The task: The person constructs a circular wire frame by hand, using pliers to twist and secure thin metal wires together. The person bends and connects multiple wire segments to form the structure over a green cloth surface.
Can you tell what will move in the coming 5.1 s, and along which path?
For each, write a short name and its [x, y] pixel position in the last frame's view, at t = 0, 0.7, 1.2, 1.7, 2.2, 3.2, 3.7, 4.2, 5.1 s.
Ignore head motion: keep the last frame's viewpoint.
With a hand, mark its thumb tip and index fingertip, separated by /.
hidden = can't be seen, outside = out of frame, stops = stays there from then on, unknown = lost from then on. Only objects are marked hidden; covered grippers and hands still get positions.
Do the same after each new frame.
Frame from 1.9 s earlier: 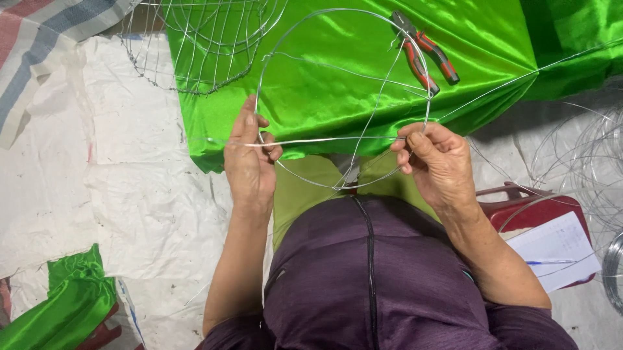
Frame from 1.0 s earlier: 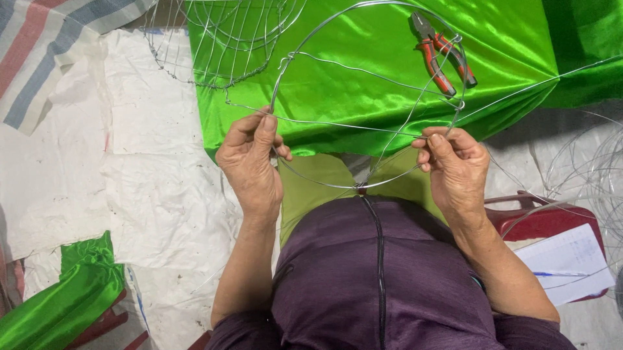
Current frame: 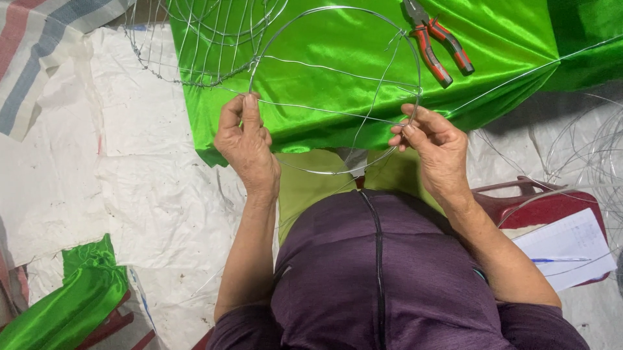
circular wire frame with cross wires: [335, 90] [329, 99] [350, 104] [343, 111] [339, 152] [347, 174] [343, 168] [338, 162] [341, 167]
left hand: [248, 97]/[252, 96] [259, 95]/[268, 95] [286, 102]/[293, 103] [276, 92]/[285, 95] [310, 103]/[310, 114] [319, 137]/[317, 137] [314, 125]/[311, 100] [313, 118]/[316, 110] [323, 132]/[321, 120]
right hand: [405, 128]/[407, 107] [359, 117]/[357, 105] [321, 114]/[315, 104] [328, 111]/[320, 99] [310, 42]/[287, 24] [315, 134]/[311, 139] [327, 130]/[326, 131] [412, 110]/[403, 122] [316, 144]/[311, 120]

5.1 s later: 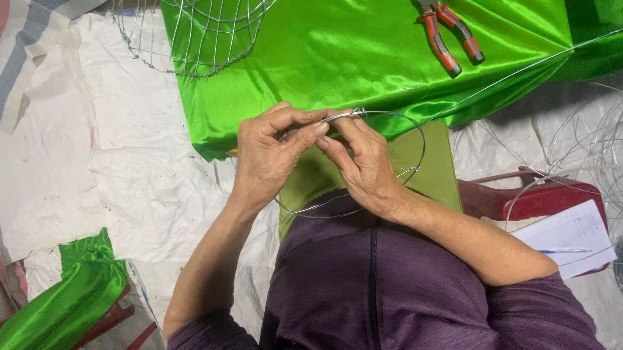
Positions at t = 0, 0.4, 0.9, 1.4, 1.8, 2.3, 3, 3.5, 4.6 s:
circular wire frame with cross wires: [348, 163] [353, 166] [353, 164] [342, 155] [332, 152] [320, 147] [316, 157] [308, 157] [315, 166]
red and black pliers: [444, 24] [444, 24] [444, 24] [444, 24] [444, 24] [444, 24] [449, 21] [415, 70] [395, 116]
left hand: [329, 126]/[326, 113] [330, 131]/[329, 123] [331, 125]/[331, 124] [339, 120]/[337, 121] [310, 99]/[298, 78] [330, 118]/[333, 104] [330, 124]/[330, 117] [326, 126]/[328, 120] [339, 140]/[340, 129]
right hand: [321, 139]/[316, 113] [327, 140]/[324, 141] [327, 137]/[318, 148] [339, 137]/[334, 88] [338, 106]/[332, 102] [341, 102]/[333, 97] [446, 33]/[461, 6] [423, 96]/[411, 70] [423, 148]/[399, 102]

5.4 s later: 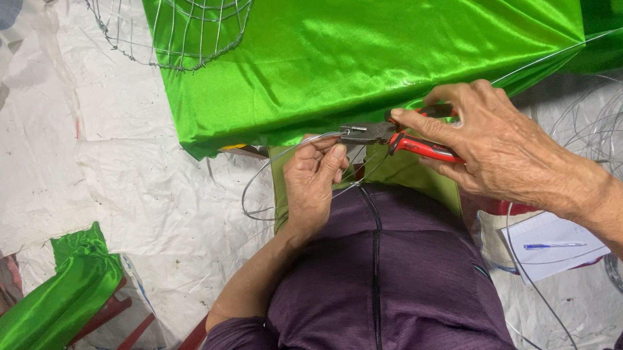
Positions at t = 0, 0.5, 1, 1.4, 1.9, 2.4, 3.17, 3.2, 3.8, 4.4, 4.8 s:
circular wire frame with cross wires: [316, 173] [321, 163] [319, 171] [312, 172] [309, 174] [309, 173] [310, 172] [310, 172] [312, 176] [307, 180] [308, 182]
red and black pliers: [401, 132] [403, 136] [407, 130] [399, 127] [386, 127] [384, 128] [387, 130] [387, 130] [391, 130] [380, 127] [379, 131]
left hand: [342, 148]/[342, 138] [343, 149]/[338, 144] [338, 145]/[345, 146] [336, 147]/[345, 150] [332, 147]/[339, 143] [333, 148]/[336, 141] [332, 155]/[336, 156] [332, 155]/[335, 152] [324, 149]/[322, 144] [326, 154]/[323, 146] [326, 162]/[322, 157]
right hand: [424, 161]/[394, 114] [453, 151]/[417, 113] [430, 154]/[403, 111] [463, 139]/[399, 103] [435, 137]/[387, 101] [424, 124]/[386, 100] [417, 120]/[386, 99] [412, 126]/[388, 98] [434, 119]/[392, 102] [427, 112]/[380, 99] [425, 115]/[378, 104]

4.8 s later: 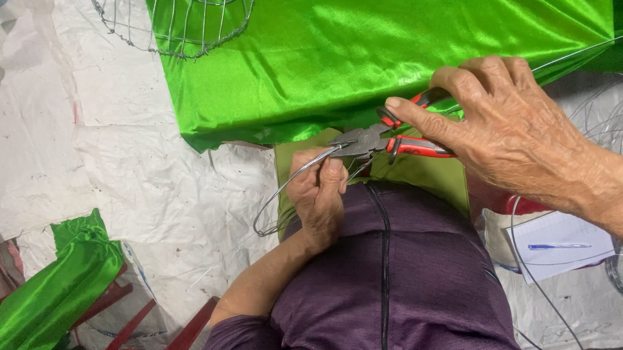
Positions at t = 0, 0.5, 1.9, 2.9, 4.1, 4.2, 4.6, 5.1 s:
circular wire frame with cross wires: [316, 183] [314, 177] [266, 66] [368, 98] [321, 24] [327, 24] [358, 70] [377, 114]
red and black pliers: [395, 133] [392, 127] outside [432, 8] stops
left hand: [336, 162]/[332, 157] [332, 154]/[333, 152] [165, 47]/[171, 28] [302, 44]/[307, 19] [184, 69]/[198, 60] [191, 74]/[205, 65] [271, 99]/[282, 102] [293, 110]/[302, 107]
right hand: [444, 117]/[395, 104] [442, 110]/[395, 96] [460, 7]/outside [505, 47]/[458, 58] [454, 22]/outside [456, 22]/outside [416, 43]/outside [370, 83]/[346, 75]

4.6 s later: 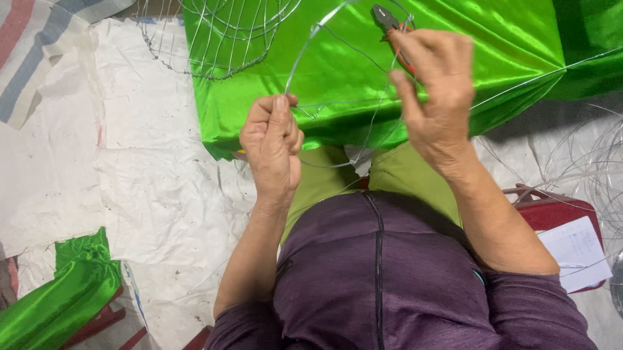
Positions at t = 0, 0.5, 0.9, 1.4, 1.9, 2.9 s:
circular wire frame with cross wires: [350, 83] [367, 121] [330, 97] [324, 77] [321, 72] [357, 92]
left hand: [282, 103]/[290, 107] [299, 116]/[306, 115] [270, 111]/[270, 86] [238, 106]/[248, 98] [240, 106]/[249, 110] [284, 112]/[287, 113]
right hand: [395, 65]/[403, 31] [361, 98]/[342, 90] [413, 70]/[407, 43] [405, 61]/[386, 64] [414, 77]/[398, 73] [318, 122]/[318, 105]

